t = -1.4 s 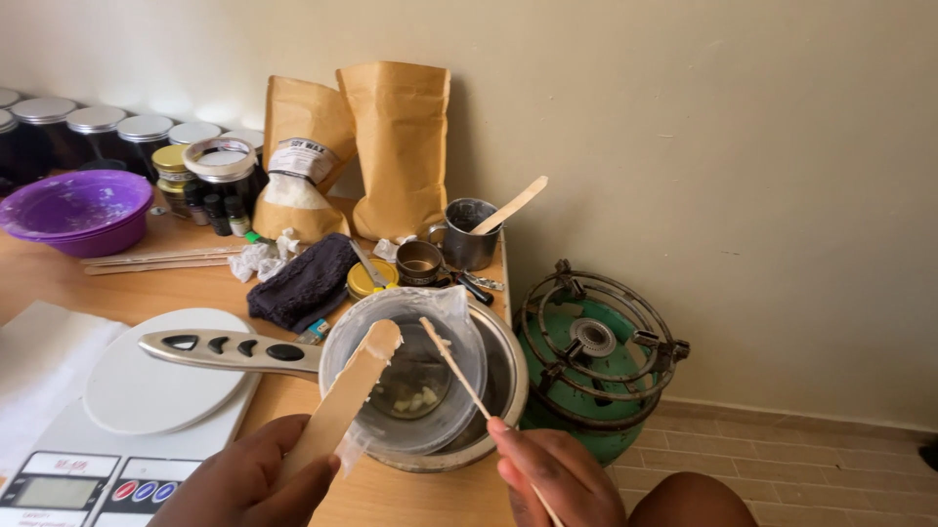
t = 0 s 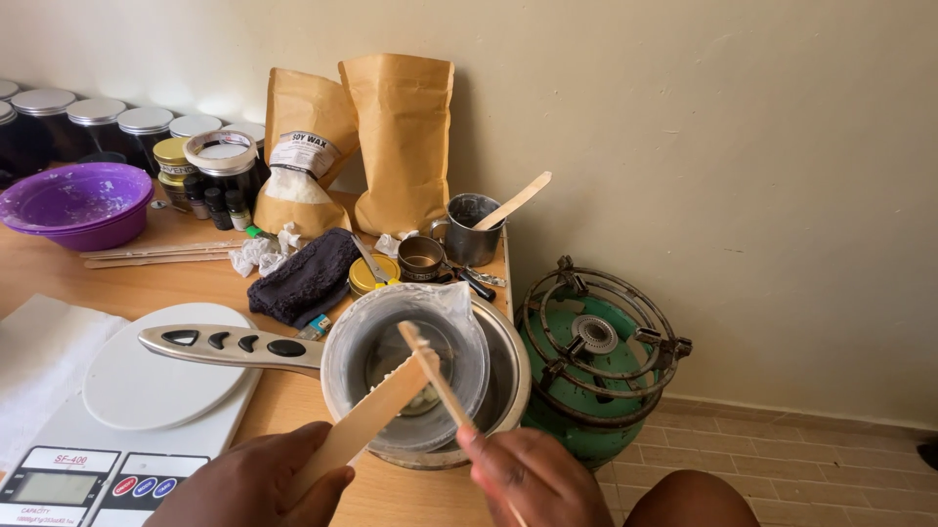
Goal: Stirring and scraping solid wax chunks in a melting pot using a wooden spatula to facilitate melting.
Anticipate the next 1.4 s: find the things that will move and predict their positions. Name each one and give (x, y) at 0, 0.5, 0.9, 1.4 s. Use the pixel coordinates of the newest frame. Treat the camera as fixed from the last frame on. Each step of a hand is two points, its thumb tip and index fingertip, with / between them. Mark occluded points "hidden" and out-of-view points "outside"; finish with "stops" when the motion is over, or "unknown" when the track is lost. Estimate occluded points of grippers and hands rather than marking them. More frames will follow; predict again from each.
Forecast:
flat wooden spatula stick: (361, 422) (365, 402) (360, 411) (409, 408)
flat wooden spatula stick: (460, 416) (425, 420) (465, 424) (461, 430)
left hand: (342, 471)/(339, 460) (312, 468)/(333, 443) (340, 469)/(330, 454) (382, 447)/(296, 494)
right hand: (480, 475)/(471, 432) (456, 517)/(449, 460) (491, 456)/(494, 400) (458, 474)/(463, 463)

